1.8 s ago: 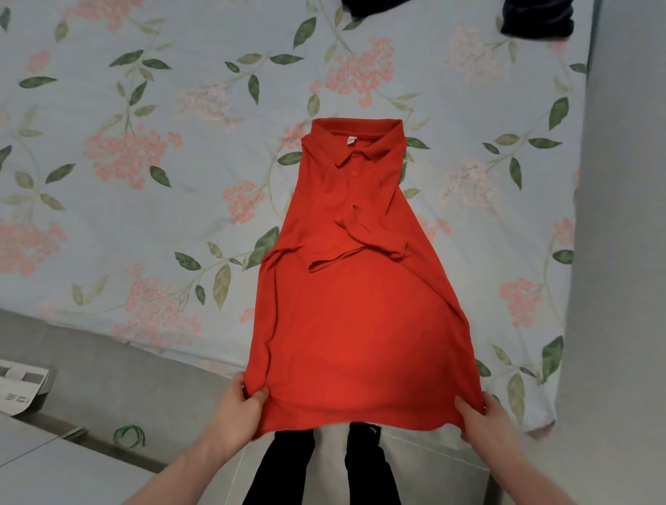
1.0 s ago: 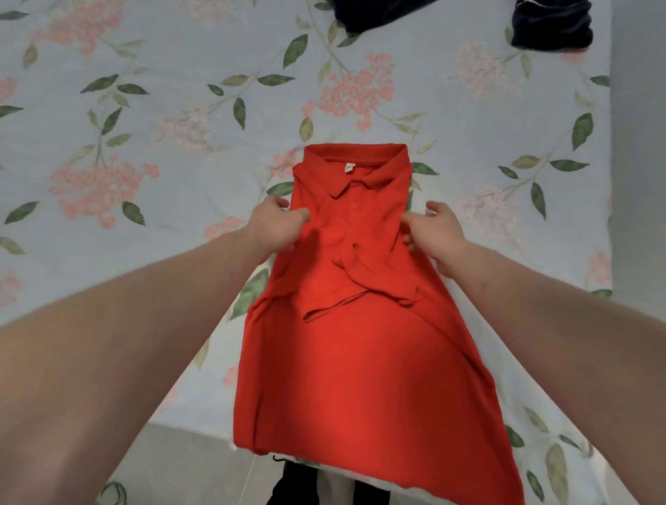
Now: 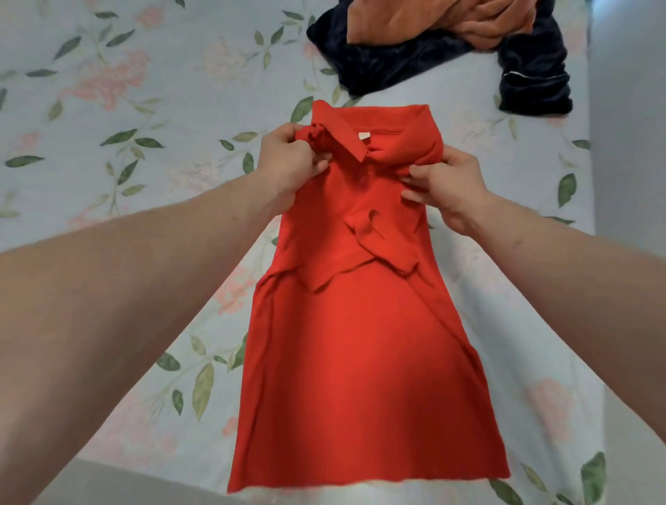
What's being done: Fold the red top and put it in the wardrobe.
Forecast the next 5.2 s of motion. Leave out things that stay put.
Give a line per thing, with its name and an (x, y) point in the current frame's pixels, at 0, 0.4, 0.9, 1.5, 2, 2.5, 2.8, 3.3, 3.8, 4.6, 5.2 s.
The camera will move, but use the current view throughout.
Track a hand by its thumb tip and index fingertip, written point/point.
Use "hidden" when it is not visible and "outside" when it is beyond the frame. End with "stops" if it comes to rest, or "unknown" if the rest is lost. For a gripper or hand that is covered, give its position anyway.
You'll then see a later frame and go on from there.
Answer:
red polo shirt: (364, 307) (367, 350) (364, 361) (359, 356) (358, 341) (362, 352) (363, 360) (368, 364) (367, 326) (354, 282) (354, 284)
left hand: (310, 168)/(318, 145) (303, 234)/(322, 224) (294, 355)/(314, 326) (345, 318)/(322, 259) (351, 318)/(321, 259) (352, 316)/(322, 260) (324, 364)/(308, 320) (263, 439)/(257, 450) (255, 311)/(255, 313) (334, 284)/(316, 234) (381, 294)/(365, 245)
right hand: (409, 174)/(407, 162) (430, 232)/(415, 209) (429, 359)/(410, 335) (373, 321)/(401, 266) (373, 319)/(401, 267) (373, 319)/(402, 269) (405, 351)/(420, 312) (482, 451)/(488, 464) (492, 316)/(486, 315) (431, 279)/(468, 267) (408, 281)/(441, 260)

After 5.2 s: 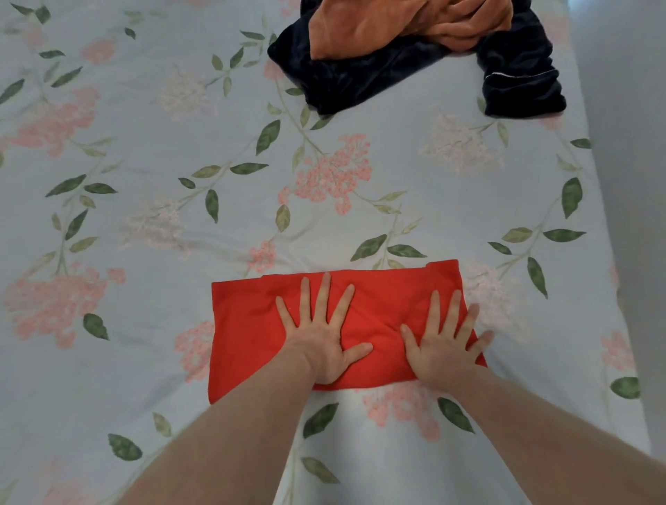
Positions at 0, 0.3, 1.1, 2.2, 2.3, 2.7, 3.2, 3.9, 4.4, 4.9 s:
red polo shirt: (341, 329) (342, 327) (347, 331) (261, 340) (255, 340) (242, 344) (263, 337) (269, 336) (268, 338) (275, 492)
left hand: (373, 341)/(349, 284) (375, 340)/(347, 283) (367, 347)/(348, 289) (211, 348)/(211, 319) (190, 346)/(191, 322) (191, 324)/(189, 317) (249, 309)/(241, 300) (230, 304)/(225, 313) (235, 333)/(224, 331) outside/(201, 498)
right hand: (404, 320)/(439, 291) (402, 320)/(439, 290) (439, 311)/(460, 300) (250, 350)/(252, 283) (214, 356)/(225, 283) (244, 353)/(230, 297) (266, 343)/(290, 284) (267, 336)/(292, 284) (274, 348)/(302, 279) (304, 464)/(328, 372)

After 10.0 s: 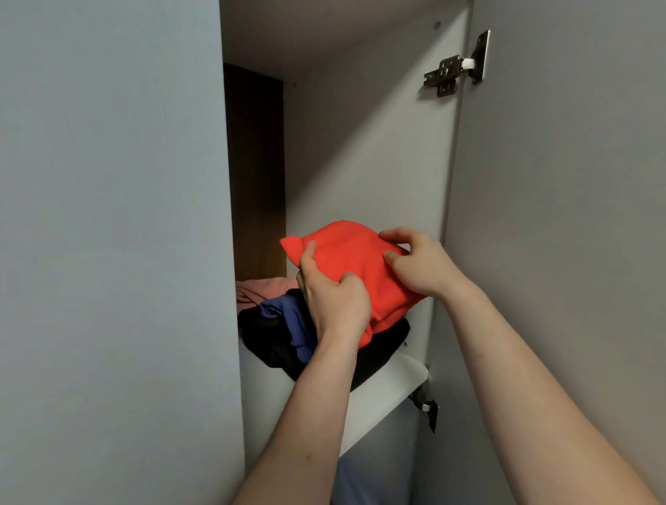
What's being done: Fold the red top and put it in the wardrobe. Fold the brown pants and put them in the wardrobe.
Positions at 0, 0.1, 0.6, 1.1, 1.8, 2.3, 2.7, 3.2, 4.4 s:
red polo shirt: (356, 276) (350, 275) (329, 301) (327, 303) (331, 311) (331, 311) hidden hidden hidden
left hand: (341, 277)/(312, 238) (335, 274)/(306, 239) (327, 318)/(305, 270) (331, 325)/(309, 292) (370, 485)/(367, 411) outside outside unknown
right hand: (390, 255)/(380, 235) (380, 253)/(370, 236) (364, 284)/(355, 275) (369, 294)/(356, 287) outside/(448, 457) outside unknown

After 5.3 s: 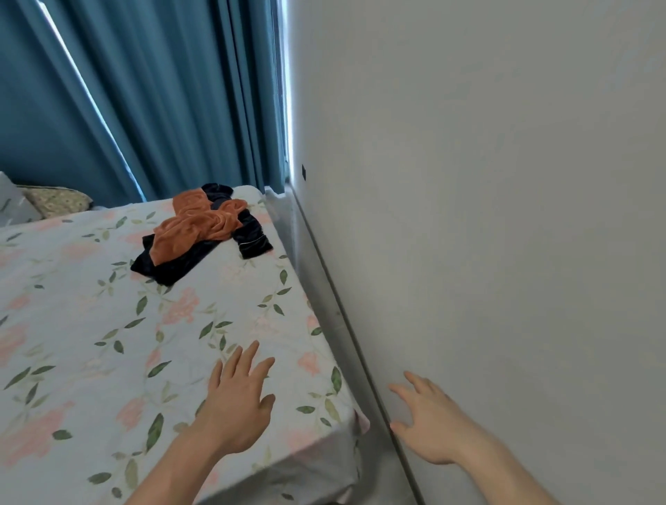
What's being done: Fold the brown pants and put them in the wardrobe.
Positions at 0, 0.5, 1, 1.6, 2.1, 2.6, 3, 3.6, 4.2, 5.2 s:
brown fleece pants: (196, 224) (196, 224) (196, 224) (196, 224) (196, 224) (196, 224) (198, 225) (195, 215) (205, 151) (257, 255)
left hand: (271, 384)/(271, 347) (280, 336)/(269, 305) (254, 284)/(241, 263) (237, 214)/(223, 205) (221, 215)/(205, 208) (210, 214)/(196, 211) (200, 205)/(191, 205) (193, 202)/(185, 203) (225, 160)/(201, 153) (207, 176)/(198, 174)
right hand: (391, 416)/(391, 376) (389, 339)/(381, 310) (341, 275)/(332, 257) (281, 205)/(271, 201) (278, 204)/(264, 197) (253, 198)/(241, 194) (224, 202)/(220, 203) (204, 190)/(204, 182) (201, 75)/(200, 63) (251, 173)/(245, 172)

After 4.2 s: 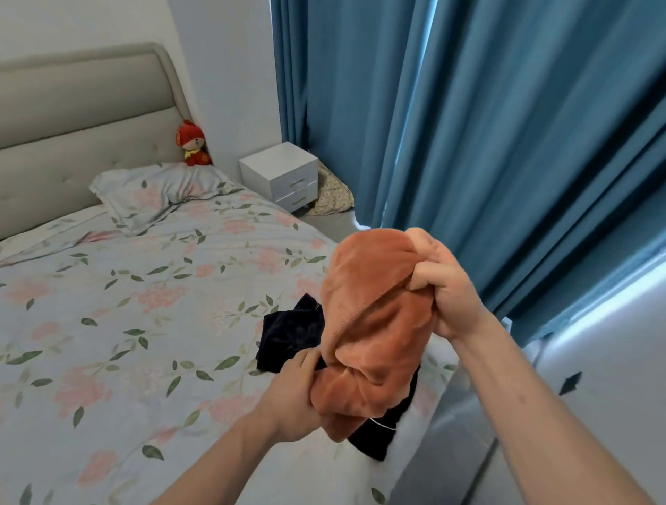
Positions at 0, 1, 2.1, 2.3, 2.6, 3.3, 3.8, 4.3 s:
brown fleece pants: (373, 328) outside outside outside outside outside outside outside
left hand: (340, 413)/(335, 352) (191, 500)/outside outside outside outside outside unknown
right hand: (405, 287)/(433, 260) (391, 441)/(374, 437) outside outside outside unknown

